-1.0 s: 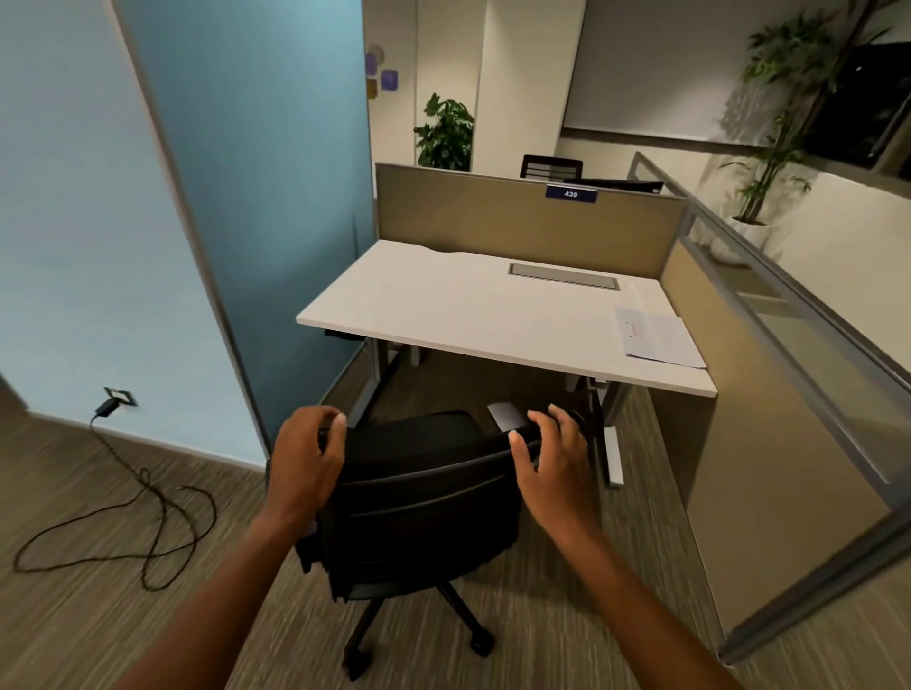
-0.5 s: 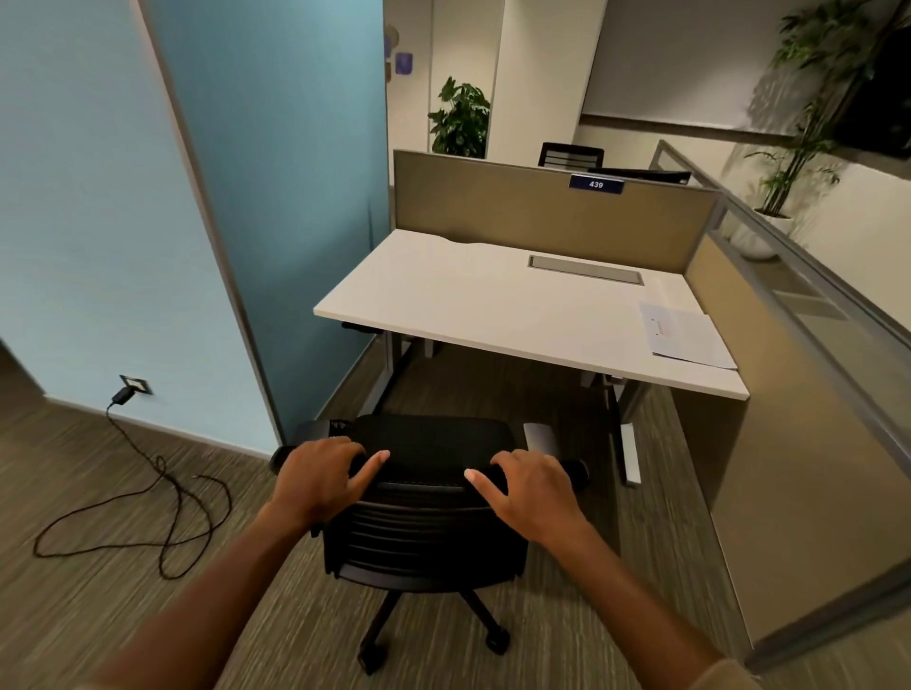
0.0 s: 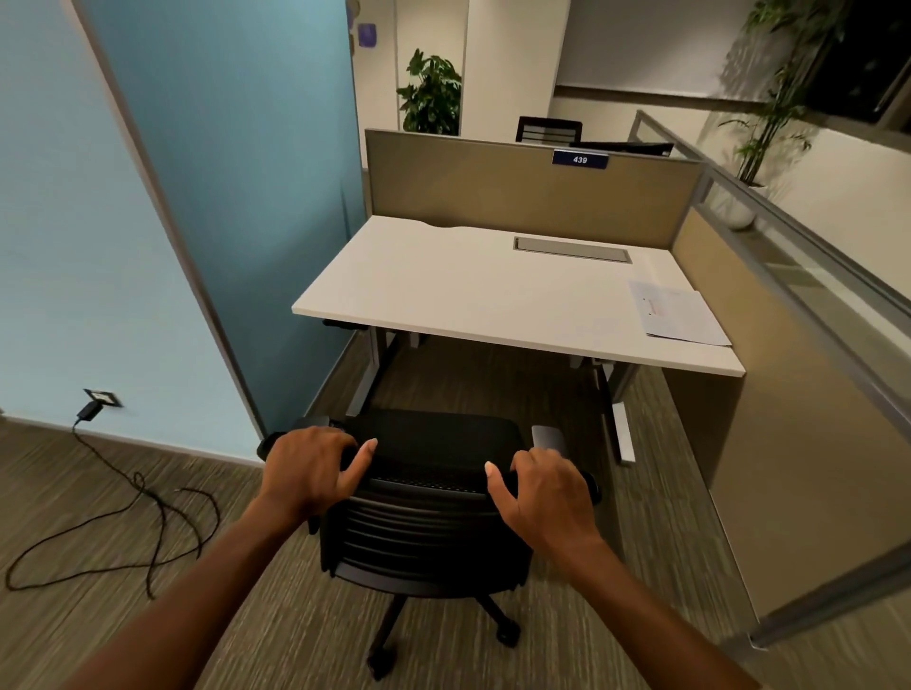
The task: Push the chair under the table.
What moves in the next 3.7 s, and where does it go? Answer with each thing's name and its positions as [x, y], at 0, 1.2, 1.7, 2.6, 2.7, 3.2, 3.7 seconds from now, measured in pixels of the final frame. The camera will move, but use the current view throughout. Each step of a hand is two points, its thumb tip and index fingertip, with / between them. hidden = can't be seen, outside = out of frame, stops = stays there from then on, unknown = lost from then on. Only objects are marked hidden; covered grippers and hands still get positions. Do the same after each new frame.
black office chair: [427, 519] [484, 385] [525, 347] [545, 322] [547, 319] [554, 312] [560, 312]
left hand: [374, 437]/[349, 461] [444, 334]/[417, 360] [488, 303]/[465, 326] [517, 277]/[494, 296] [519, 275]/[497, 294] [525, 272]/[504, 289] [529, 266]/[517, 261]
right hand: [488, 464]/[519, 490] [537, 350]/[552, 368] [570, 316]/[581, 335] [589, 283]/[598, 302] [592, 281]/[601, 300] [599, 278]/[607, 297] [596, 277]/[607, 292]

